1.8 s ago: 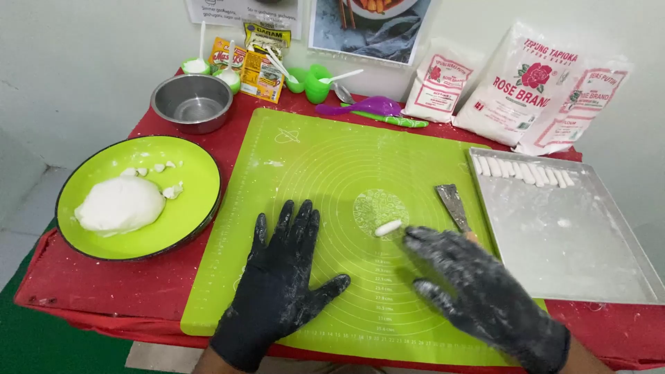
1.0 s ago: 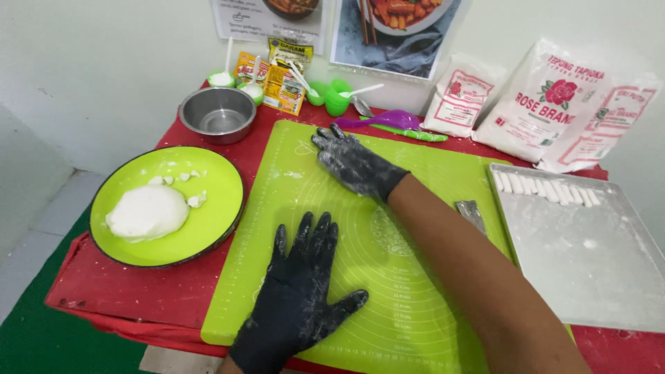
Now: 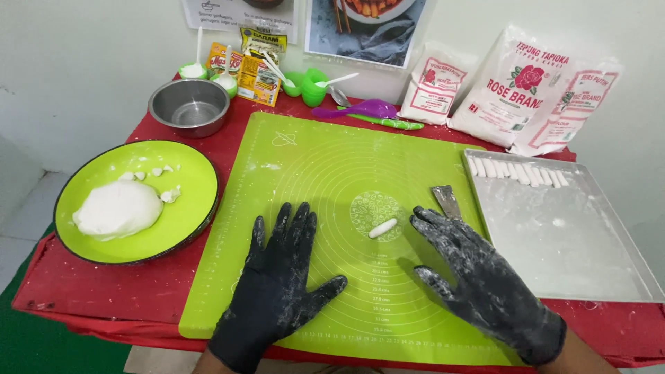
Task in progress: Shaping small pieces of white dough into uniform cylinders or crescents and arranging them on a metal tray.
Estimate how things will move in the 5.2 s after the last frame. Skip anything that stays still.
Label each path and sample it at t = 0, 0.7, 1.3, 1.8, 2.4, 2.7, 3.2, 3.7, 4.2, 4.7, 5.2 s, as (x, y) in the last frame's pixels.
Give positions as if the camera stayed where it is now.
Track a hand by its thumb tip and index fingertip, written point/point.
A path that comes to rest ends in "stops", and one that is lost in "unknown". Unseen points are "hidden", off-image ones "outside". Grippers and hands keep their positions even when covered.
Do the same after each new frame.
small white dough cylinder: (382, 229) (383, 227) (367, 206) (355, 191) (358, 189) (357, 191) (381, 229) (359, 203) (342, 182) (374, 215) (384, 230)
right hand: (414, 270)/(417, 220) (374, 235)/(380, 198) (326, 198)/(324, 161) (344, 168)/(368, 157) (344, 195)/(358, 158) (359, 220)/(358, 156) (395, 274)/(383, 241) (329, 209)/(324, 170) (306, 143)/(297, 126) (390, 283)/(377, 234) (374, 249)/(387, 212)

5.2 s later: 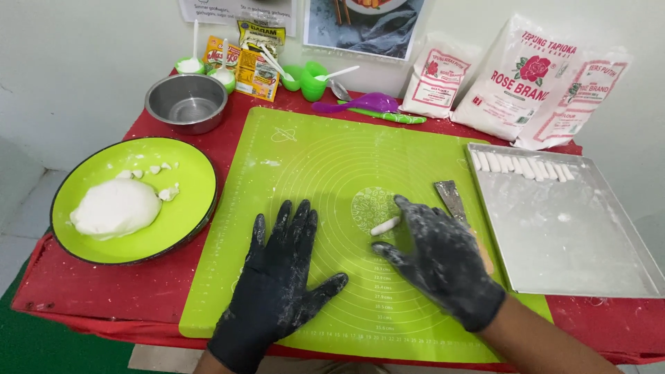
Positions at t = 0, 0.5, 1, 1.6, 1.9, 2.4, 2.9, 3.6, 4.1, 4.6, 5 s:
small white dough cylinder: (386, 226) (385, 227) hidden hidden hidden (369, 230) hidden hidden (361, 221) (336, 183) (350, 196)
right hand: (376, 247)/(388, 209) (369, 235)/(385, 190) (329, 200)/(323, 160) (313, 161)/(311, 129) (363, 252)/(355, 198) (365, 270)/(364, 211) (291, 147)/(284, 123) (360, 254)/(346, 199) (358, 254)/(355, 194) (277, 149)/(264, 121) (312, 191)/(308, 151)

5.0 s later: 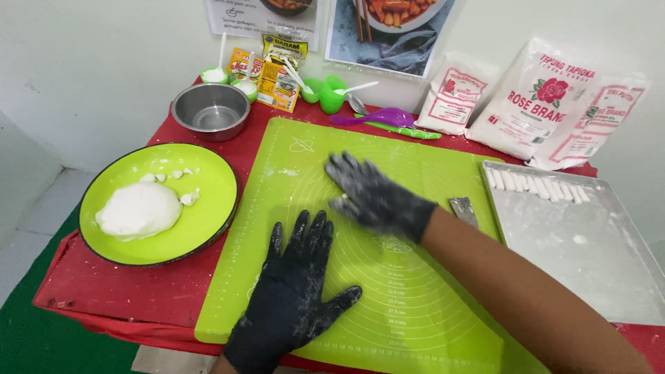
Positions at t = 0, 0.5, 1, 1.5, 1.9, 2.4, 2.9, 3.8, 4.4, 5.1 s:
small white dough cylinder: (366, 209) (389, 230) (368, 207) (353, 190) stops
metal scraper with wooden handle: (467, 217) (467, 217) (467, 217) (467, 217) (467, 217) (491, 244) (465, 183) (446, 155) (429, 155) (422, 159)
left hand: (358, 290)/(328, 226) (359, 291)/(331, 226) (358, 291)/(330, 226) (358, 289)/(329, 225) (358, 293)/(339, 229) (359, 293)/(339, 233) (358, 293)/(339, 231) (359, 176)/(350, 136) (327, 173)/(340, 158) (328, 174)/(341, 158)
right hand: (329, 202)/(326, 162) (418, 291)/(405, 240) (329, 210)/(324, 168) (302, 136)/(292, 118) (388, 173)/(385, 153) (460, 253)/(466, 202) (446, 182)/(451, 167) (404, 147)/(415, 147) (399, 153)/(403, 161) (393, 157)/(395, 161)

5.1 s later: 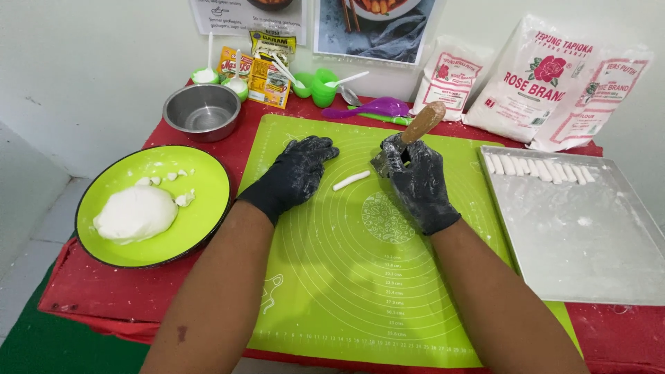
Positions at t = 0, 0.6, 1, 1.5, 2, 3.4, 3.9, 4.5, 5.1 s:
metal scraper with wooden handle: (401, 142) (395, 145) (399, 141) (414, 141) (407, 141) (401, 149) (398, 149) (396, 150) (391, 154)
left hand: (324, 168)/(336, 150) (323, 168)/(336, 151) (327, 166)/(333, 150) (355, 149)/(360, 141) (345, 144)/(346, 134) (330, 135)/(330, 129) (343, 145)/(341, 139) (338, 141)/(337, 137) (344, 143)/(339, 138)
right hand: (386, 146)/(389, 150) (376, 151)/(384, 161) (381, 143)/(385, 155) (384, 139)/(383, 139) (381, 137)/(382, 133) (364, 151)/(370, 136) (351, 147)/(359, 130) (367, 144)/(373, 132) (352, 150)/(358, 135)

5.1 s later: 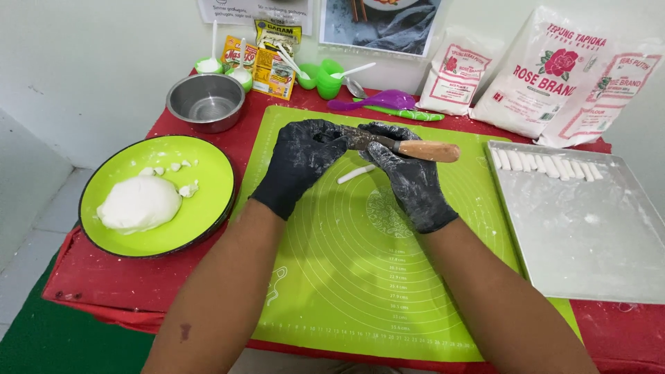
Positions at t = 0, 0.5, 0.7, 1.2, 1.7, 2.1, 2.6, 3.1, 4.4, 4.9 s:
metal scraper with wooden handle: (397, 146) (401, 144) (403, 144) (403, 142) (399, 145) (395, 146) (407, 133) (398, 134) (398, 132) (414, 124)
left hand: (348, 135)/(343, 131) (343, 134)/(342, 130) (346, 138)/(344, 134) (346, 137)/(345, 134) (341, 135)/(342, 130) (348, 140)/(346, 132) (333, 143)/(337, 132) (334, 154)/(336, 141) stops
right hand: (357, 143)/(363, 127) (361, 142)/(365, 131) (357, 139)/(363, 128) (370, 138)/(376, 124) (366, 141)/(369, 128) (369, 155)/(375, 144) (391, 132)/(397, 130) (386, 139)/(397, 149) (381, 135)/(395, 149) (397, 121)/(401, 132)

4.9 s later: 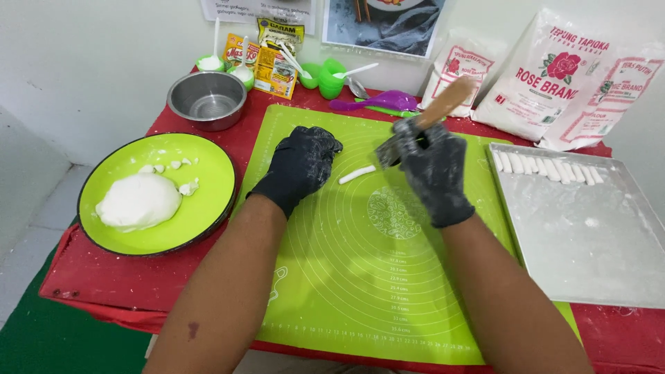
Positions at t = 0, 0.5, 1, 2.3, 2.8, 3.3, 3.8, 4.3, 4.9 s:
metal scraper with wooden handle: (418, 125) (363, 152) (358, 153) (415, 126) (381, 138) (381, 137) (410, 124) (387, 136) (379, 142)
left hand: (337, 153)/(338, 145) (334, 151)/(339, 144) (335, 152)/(337, 140) (331, 151)/(336, 144) (334, 152)/(336, 143) (335, 151)/(338, 142) (347, 134)/(350, 127) (330, 148)/(330, 136) (336, 149)/(333, 140)
right hand: (401, 121)/(405, 133) (347, 149)/(359, 164) (345, 156)/(357, 169) (393, 128)/(397, 133) (356, 141)/(371, 156) (366, 137)/(378, 154) (386, 120)/(383, 122) (371, 138)/(380, 153) (361, 146)/(374, 160)

